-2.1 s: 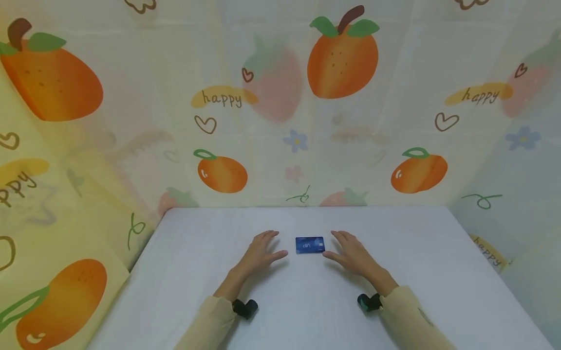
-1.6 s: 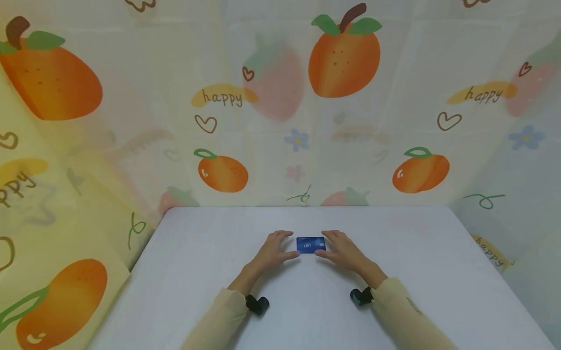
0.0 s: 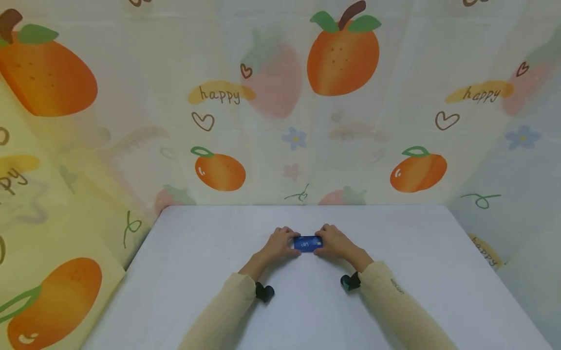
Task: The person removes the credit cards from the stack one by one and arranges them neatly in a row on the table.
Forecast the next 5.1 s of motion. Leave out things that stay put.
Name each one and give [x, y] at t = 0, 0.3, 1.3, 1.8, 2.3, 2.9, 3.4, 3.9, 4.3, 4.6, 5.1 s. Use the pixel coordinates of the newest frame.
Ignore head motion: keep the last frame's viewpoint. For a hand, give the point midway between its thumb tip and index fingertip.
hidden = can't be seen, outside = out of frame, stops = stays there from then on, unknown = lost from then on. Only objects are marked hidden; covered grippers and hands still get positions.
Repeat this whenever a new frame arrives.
dark blue credit card: [308, 244] [307, 244] [308, 243] [306, 245] [291, 254] [266, 265] [249, 272] [231, 278] [221, 281] [216, 282] [216, 282]
left hand: [295, 243] [295, 243] [296, 243] [293, 244] [278, 255] [253, 267] [237, 272] [220, 279] [211, 282] [205, 283] [205, 283]
right hand: [309, 243] [310, 243] [309, 243] [307, 244] [294, 254] [270, 267] [254, 272] [236, 278] [227, 280] [222, 282] [221, 281]

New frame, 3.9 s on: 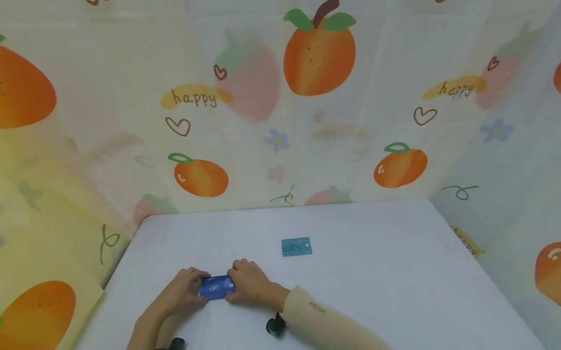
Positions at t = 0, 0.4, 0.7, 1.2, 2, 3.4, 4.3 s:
dark blue credit card: [217, 287] [207, 291] [202, 293] stops
left hand: [205, 288] [196, 292] [190, 294] [190, 294] [190, 294] [194, 271] [241, 252]
right hand: [223, 287] [213, 289] [208, 291] [207, 291] [206, 291] [217, 279] [262, 255]

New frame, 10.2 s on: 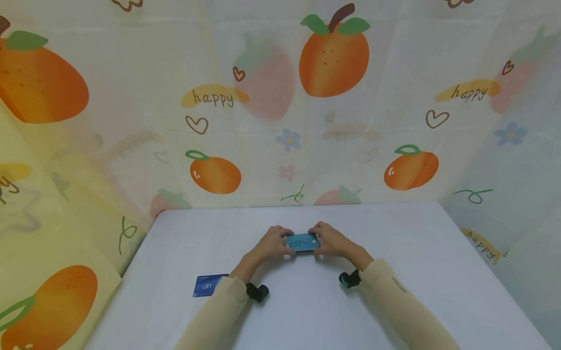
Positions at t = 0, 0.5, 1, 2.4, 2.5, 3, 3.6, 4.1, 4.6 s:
teal credit card: [302, 242] [302, 245] [299, 248] [279, 258] [276, 259] [262, 263] [252, 273] [248, 280] [244, 280]
left hand: [290, 243] [290, 245] [286, 248] [264, 258] [262, 259] [248, 264] [239, 275] [234, 281] [231, 282]
right hand: [305, 242] [304, 244] [301, 247] [281, 258] [279, 259] [265, 263] [256, 272] [251, 278] [248, 280]

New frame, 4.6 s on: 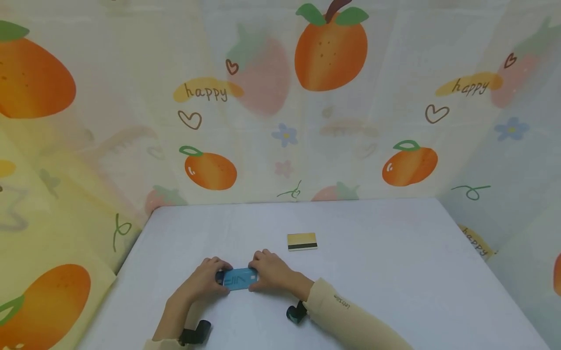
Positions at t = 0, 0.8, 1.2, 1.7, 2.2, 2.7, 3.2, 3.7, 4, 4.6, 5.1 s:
left hand: [227, 280] [226, 280] [225, 279] [225, 280] [225, 280] [233, 260] [251, 248] [267, 241] [276, 240] [287, 239] [287, 241]
right hand: [244, 277] [245, 277] [244, 278] [243, 278] [243, 278] [253, 268] [269, 251] [285, 241] [294, 240] [301, 240] [302, 241]

